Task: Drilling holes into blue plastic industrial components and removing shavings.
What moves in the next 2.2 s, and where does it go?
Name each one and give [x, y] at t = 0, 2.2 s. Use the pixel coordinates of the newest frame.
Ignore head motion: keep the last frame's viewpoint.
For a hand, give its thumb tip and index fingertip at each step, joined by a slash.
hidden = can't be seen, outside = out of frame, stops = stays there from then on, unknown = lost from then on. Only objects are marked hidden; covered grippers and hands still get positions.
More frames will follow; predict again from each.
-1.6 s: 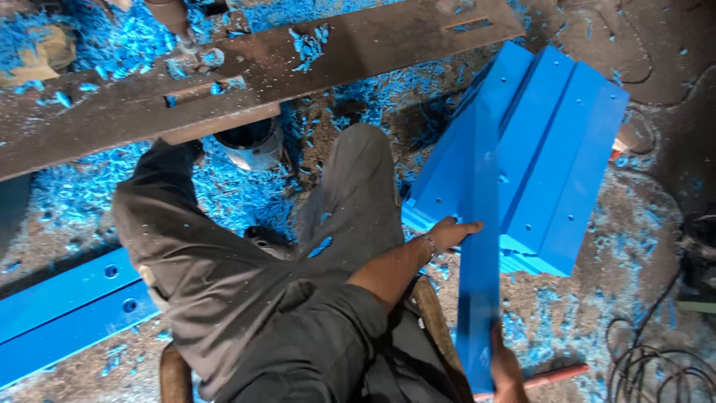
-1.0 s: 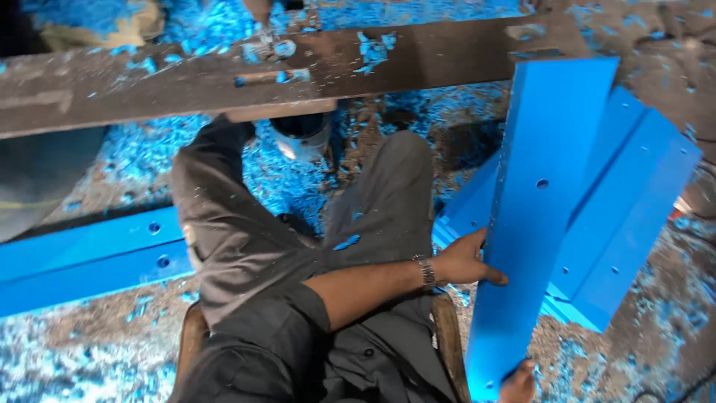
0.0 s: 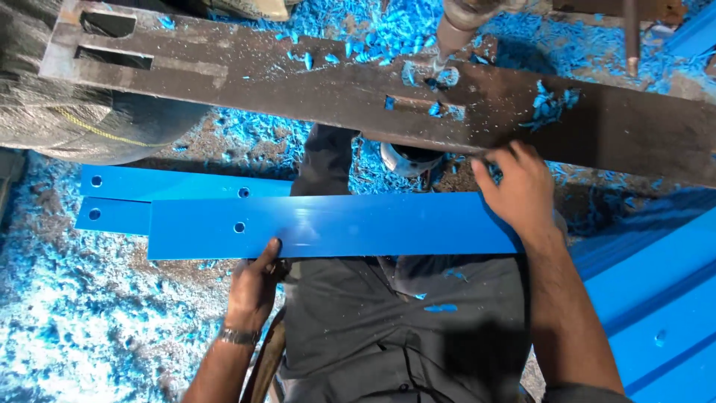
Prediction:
blue plastic strip with holes: [341, 226] [326, 189]
left hand: [272, 242]/[272, 236] [371, 217]/[391, 157]

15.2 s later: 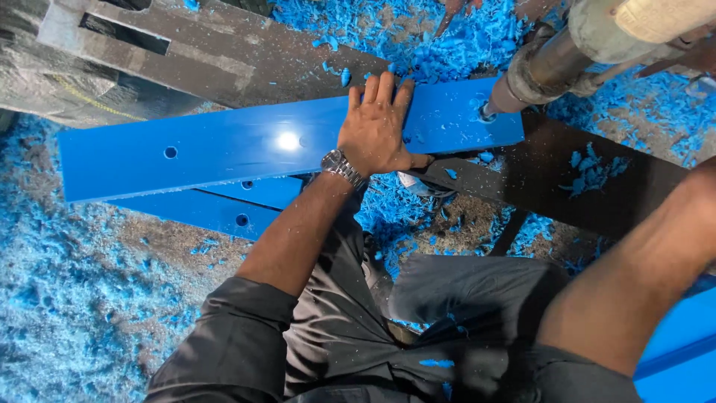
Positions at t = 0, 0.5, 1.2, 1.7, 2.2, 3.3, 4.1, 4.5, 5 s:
blue plastic strip with holes: [296, 140] [302, 145] [294, 153] [335, 221] [379, 288] [405, 320] [398, 320] [394, 316] [391, 316]
metal drill press feed handle: hidden hidden [661, 69] [672, 112] [654, 161] stops
left hand: [424, 162]/[403, 78] [426, 168]/[403, 84] [424, 169]/[399, 88] [412, 251]/[396, 165] [447, 348]/[475, 271] [500, 389]/[533, 320] stops

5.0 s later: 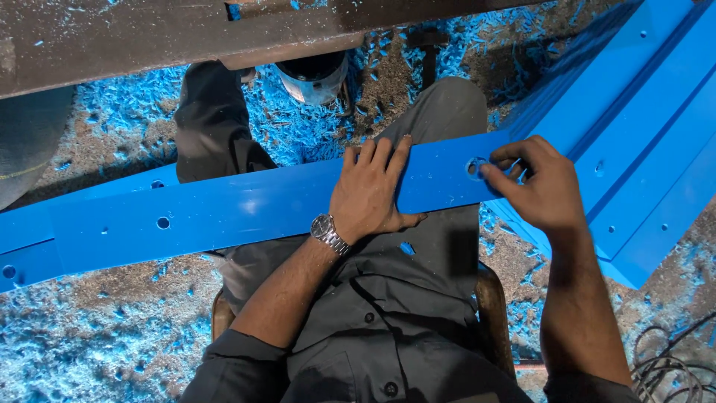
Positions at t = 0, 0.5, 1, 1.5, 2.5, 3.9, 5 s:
blue plastic strip with holes: [274, 204] [283, 199] [293, 202] [288, 204] [281, 205] [312, 211] [316, 177]
left hand: [416, 218]/[404, 136] [418, 218]/[405, 137] [421, 218]/[409, 135] [421, 219]/[409, 136] [420, 219]/[408, 136] [222, 302]/[213, 302] [208, 235]/[184, 222]
right hand: [487, 170]/[498, 161] [496, 195]/[500, 189] [461, 222]/[463, 218] [495, 153]/[504, 150] [575, 159]/[582, 169] [333, 173]/[356, 164] [560, 37]/[511, 24]

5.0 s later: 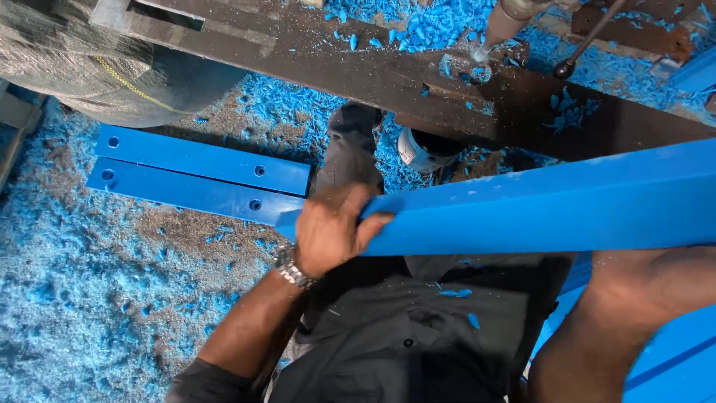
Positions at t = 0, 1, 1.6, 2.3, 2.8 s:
blue plastic strip with holes: [492, 215] [341, 187] [361, 166] [394, 128] [381, 129]
metal drill press feed handle: [593, 34] [593, 34] [615, 1] [636, 10] [644, 14]
left hand: [390, 217]/[371, 198] [382, 207]/[370, 149] [405, 189]/[405, 121] [447, 133]/[446, 63] [439, 128]/[436, 59]
right hand: outside/[693, 182] [451, 170]/[443, 175] outside [621, 30]/[604, 60] [629, 28]/[610, 60]

